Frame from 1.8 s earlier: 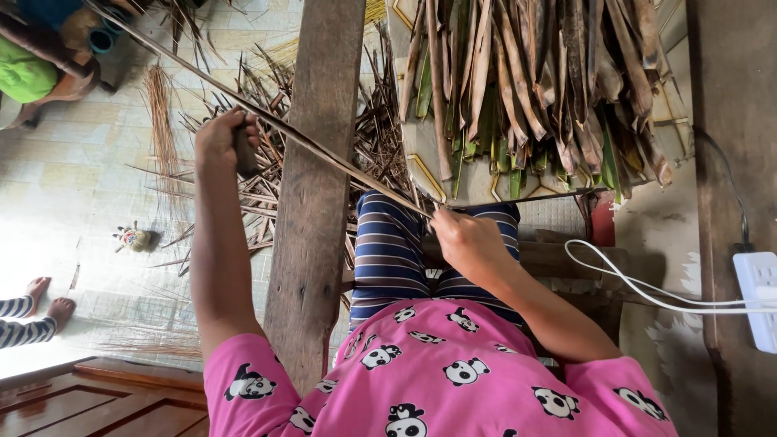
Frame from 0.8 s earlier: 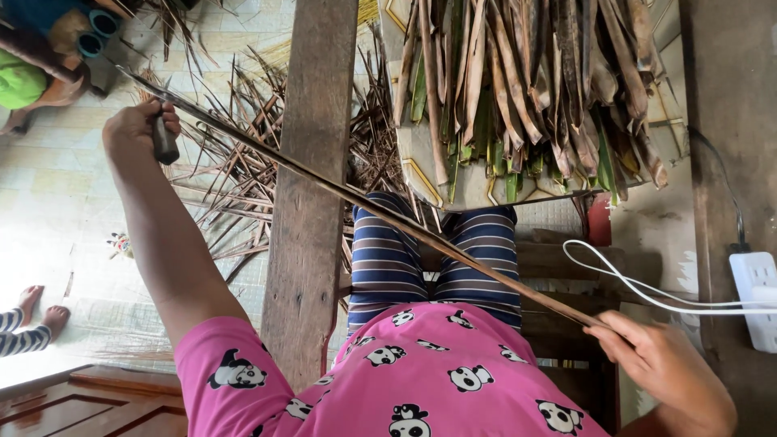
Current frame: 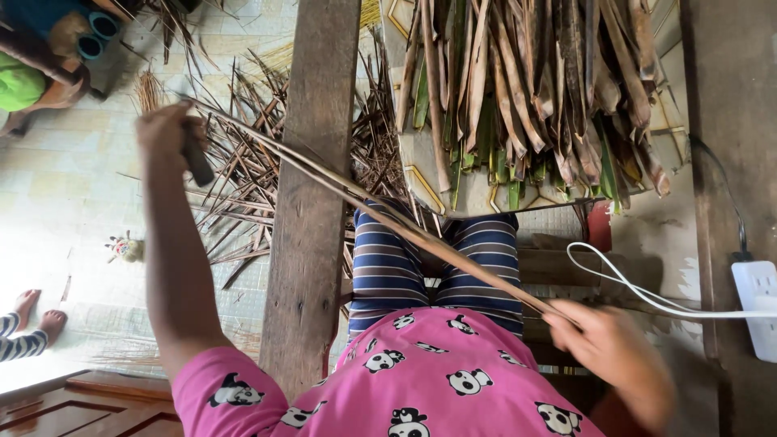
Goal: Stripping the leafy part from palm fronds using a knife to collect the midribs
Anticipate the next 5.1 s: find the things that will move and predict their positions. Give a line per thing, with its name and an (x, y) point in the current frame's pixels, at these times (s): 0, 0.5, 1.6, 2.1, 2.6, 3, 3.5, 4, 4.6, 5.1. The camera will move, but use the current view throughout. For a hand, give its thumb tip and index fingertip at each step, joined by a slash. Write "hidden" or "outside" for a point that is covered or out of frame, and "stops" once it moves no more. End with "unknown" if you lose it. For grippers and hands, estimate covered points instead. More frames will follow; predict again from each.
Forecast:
small knife with dark wooden handle: (192, 148) (337, 228) (327, 209) (308, 201) (299, 209) (295, 212) (261, 195) (233, 114) (312, 168) (349, 196)
dried brown palm leaf blade: (376, 209) (335, 175) (312, 176) (281, 171) (273, 184) (270, 190) (237, 172) (127, 94) hidden hidden
thin palm midrib: (376, 209) (342, 180) (316, 154) (331, 133) (329, 106) (324, 75) (325, 70) (328, 117) (351, 167) (369, 182)
left hand: (188, 108)/(192, 110) (357, 197)/(360, 213) (340, 196)/(339, 210) (321, 192)/(328, 206) (314, 201)/(322, 219) (308, 201)/(316, 222) (268, 178)/(272, 190) (231, 63)/(220, 81) (320, 139)/(321, 154) (361, 168)/(359, 179)
right hand: (553, 323)/(549, 328) (404, 232)/(398, 215) (339, 189)/(343, 200) (345, 153)/(348, 168) (351, 138)/(351, 154) (347, 123)/(342, 137) (348, 110)/(344, 127) (368, 165)/(367, 180) (392, 214)/(389, 215) (394, 201)/(390, 204)

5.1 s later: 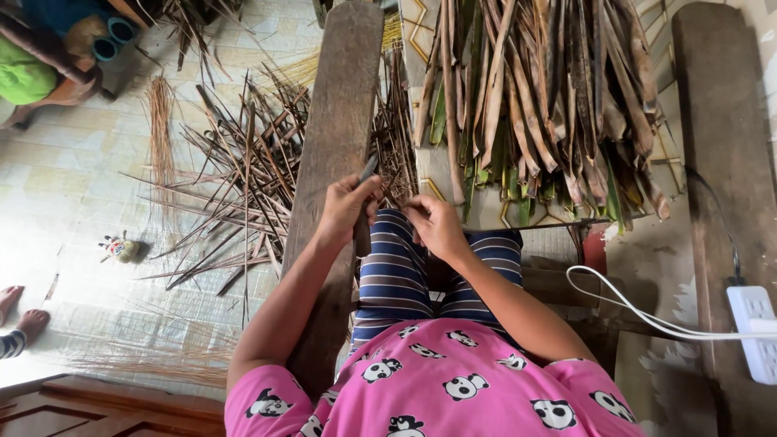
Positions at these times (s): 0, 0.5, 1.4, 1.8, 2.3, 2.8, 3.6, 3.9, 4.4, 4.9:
small knife with dark wooden handle: (363, 204) (370, 210) (368, 207) (368, 207) (371, 208) (367, 205) (283, 148) (246, 128) (208, 120) (326, 191)
thin palm midrib: (382, 192) (389, 205) (366, 145) (362, 136) (356, 138) (352, 143) (344, 164) (329, 161) (339, 146) (359, 139)
left hand: (376, 177)/(373, 189) (389, 188)/(383, 195) (373, 181)/(380, 166) (373, 181)/(380, 165) (379, 182)/(383, 171) (375, 181)/(377, 174) (290, 118)/(291, 113) (252, 99)/(252, 94) (206, 93)/(201, 86) (331, 165)/(334, 154)
right hand: (405, 212)/(401, 214) (410, 224)/(409, 221) (405, 201)/(401, 198) (389, 182)/(389, 179) (385, 177)/(386, 179) (383, 184)/(383, 184) (385, 204)/(385, 207) (388, 211)/(387, 214) (406, 220)/(405, 221) (397, 191)/(398, 190)

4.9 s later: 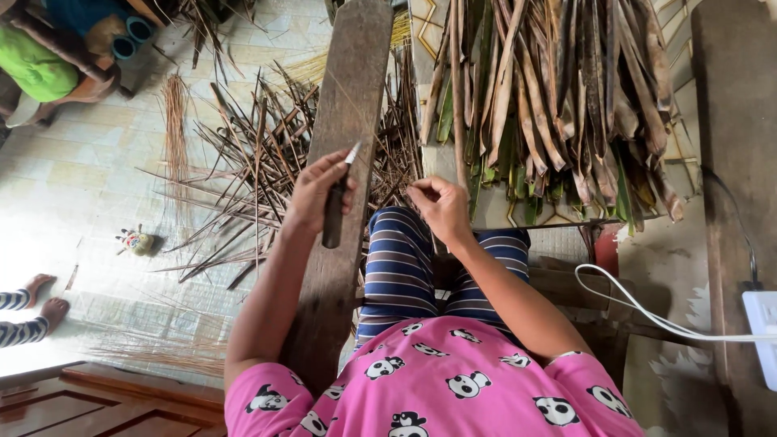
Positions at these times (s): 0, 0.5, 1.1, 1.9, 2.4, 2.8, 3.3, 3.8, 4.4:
small knife with dark wooden handle: (338, 192) (362, 215) (360, 212) (349, 208) (307, 181) (266, 153) (215, 134) (259, 150) (281, 200)
thin palm midrib: (370, 140) (362, 196) (361, 191) (362, 183) (348, 176) (338, 175) (356, 170) (357, 157) (361, 161)
left hand: (342, 166)/(345, 154) (371, 190)/(376, 176) (368, 189)/(373, 175) (360, 183)/(363, 175) (309, 153)/(313, 144) (272, 120)/(275, 112) (212, 108)/(212, 99) (282, 164)/(275, 169) (301, 167)/(303, 158)
right hand: (409, 193)/(409, 192) (389, 189)/(390, 186) (377, 184)/(378, 179) (377, 189)/(376, 188) (390, 208)/(389, 206) (397, 214)/(398, 213) (413, 224)/(414, 224) (404, 212)/(407, 214) (404, 209)/(406, 210)

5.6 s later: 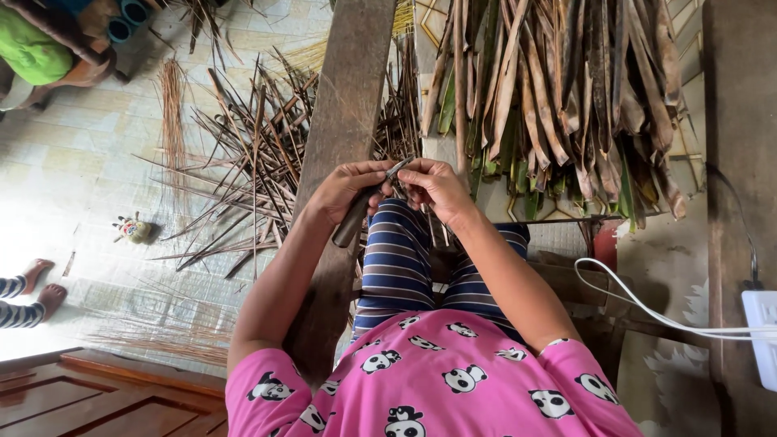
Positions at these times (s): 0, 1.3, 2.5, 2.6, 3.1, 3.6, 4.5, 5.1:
small knife with dark wooden handle: (367, 199) (309, 167) (300, 140) (283, 127) (300, 164) (351, 187) (299, 159) (358, 196)
thin palm midrib: (388, 172) (363, 132) (356, 150) (353, 148) (359, 126) (363, 131) stops
left hand: (383, 176)/(391, 166) (315, 127)/(324, 132) (313, 105)/(315, 101) (292, 91)/(299, 84) (309, 124)/(314, 122) (365, 159)/(370, 149) (306, 115)/(313, 104) (375, 170)/(382, 159)
right hand: (396, 172)/(400, 174) (391, 177)/(395, 178) (391, 183)/(391, 183) (393, 188)/(393, 189) (388, 172)/(388, 174) (384, 165)/(385, 167) (390, 174)/(391, 176) (391, 169)/(391, 172)

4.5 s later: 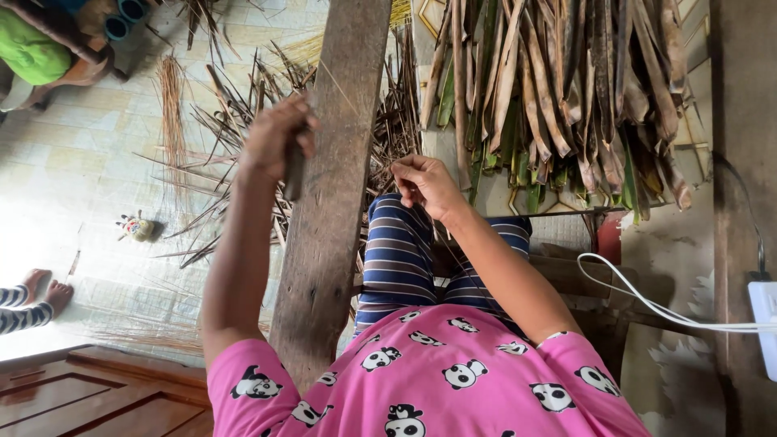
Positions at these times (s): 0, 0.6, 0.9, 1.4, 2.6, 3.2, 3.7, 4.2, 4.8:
small knife with dark wooden handle: (297, 152) (359, 189) (352, 187) (299, 130) (327, 159) (305, 144) (369, 193) (374, 191) (366, 185)
thin palm midrib: (361, 119) (365, 123) (363, 128) (366, 145) (365, 138) (366, 135) (364, 123) stops
left hand: (304, 107)/(311, 96) (375, 162)/(382, 151) (370, 158)/(375, 150) (308, 89)/(319, 78) (337, 126)/(339, 119) (311, 105)/(316, 97) (382, 165)/(386, 154) (386, 167)/(389, 158) (378, 157)/(382, 150)

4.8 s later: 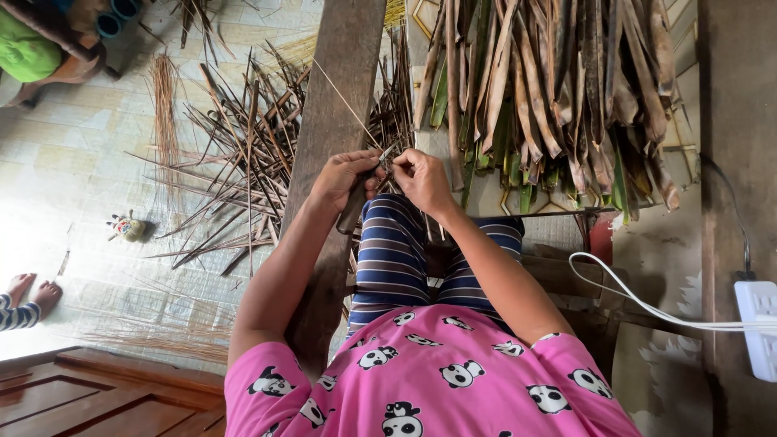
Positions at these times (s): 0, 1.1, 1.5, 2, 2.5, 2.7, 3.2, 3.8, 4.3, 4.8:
small knife with dark wooden handle: (363, 187) (257, 113) (363, 193) (327, 163) (239, 97) (248, 115) (366, 191) (317, 142) (245, 117) (362, 189)
thin palm midrib: (363, 124) (352, 136) (369, 141) (359, 136) (355, 143) (359, 139) (377, 151) (363, 143) (361, 141) (359, 134)
left hand: (375, 159)/(378, 153) (255, 83)/(258, 81) (375, 165)/(380, 156) (337, 131)/(340, 123) (230, 63)/(237, 54) (244, 74)/(250, 80) (380, 166)/(385, 156) (325, 105)/(329, 101) (246, 72)/(254, 65) (374, 164)/(379, 156)

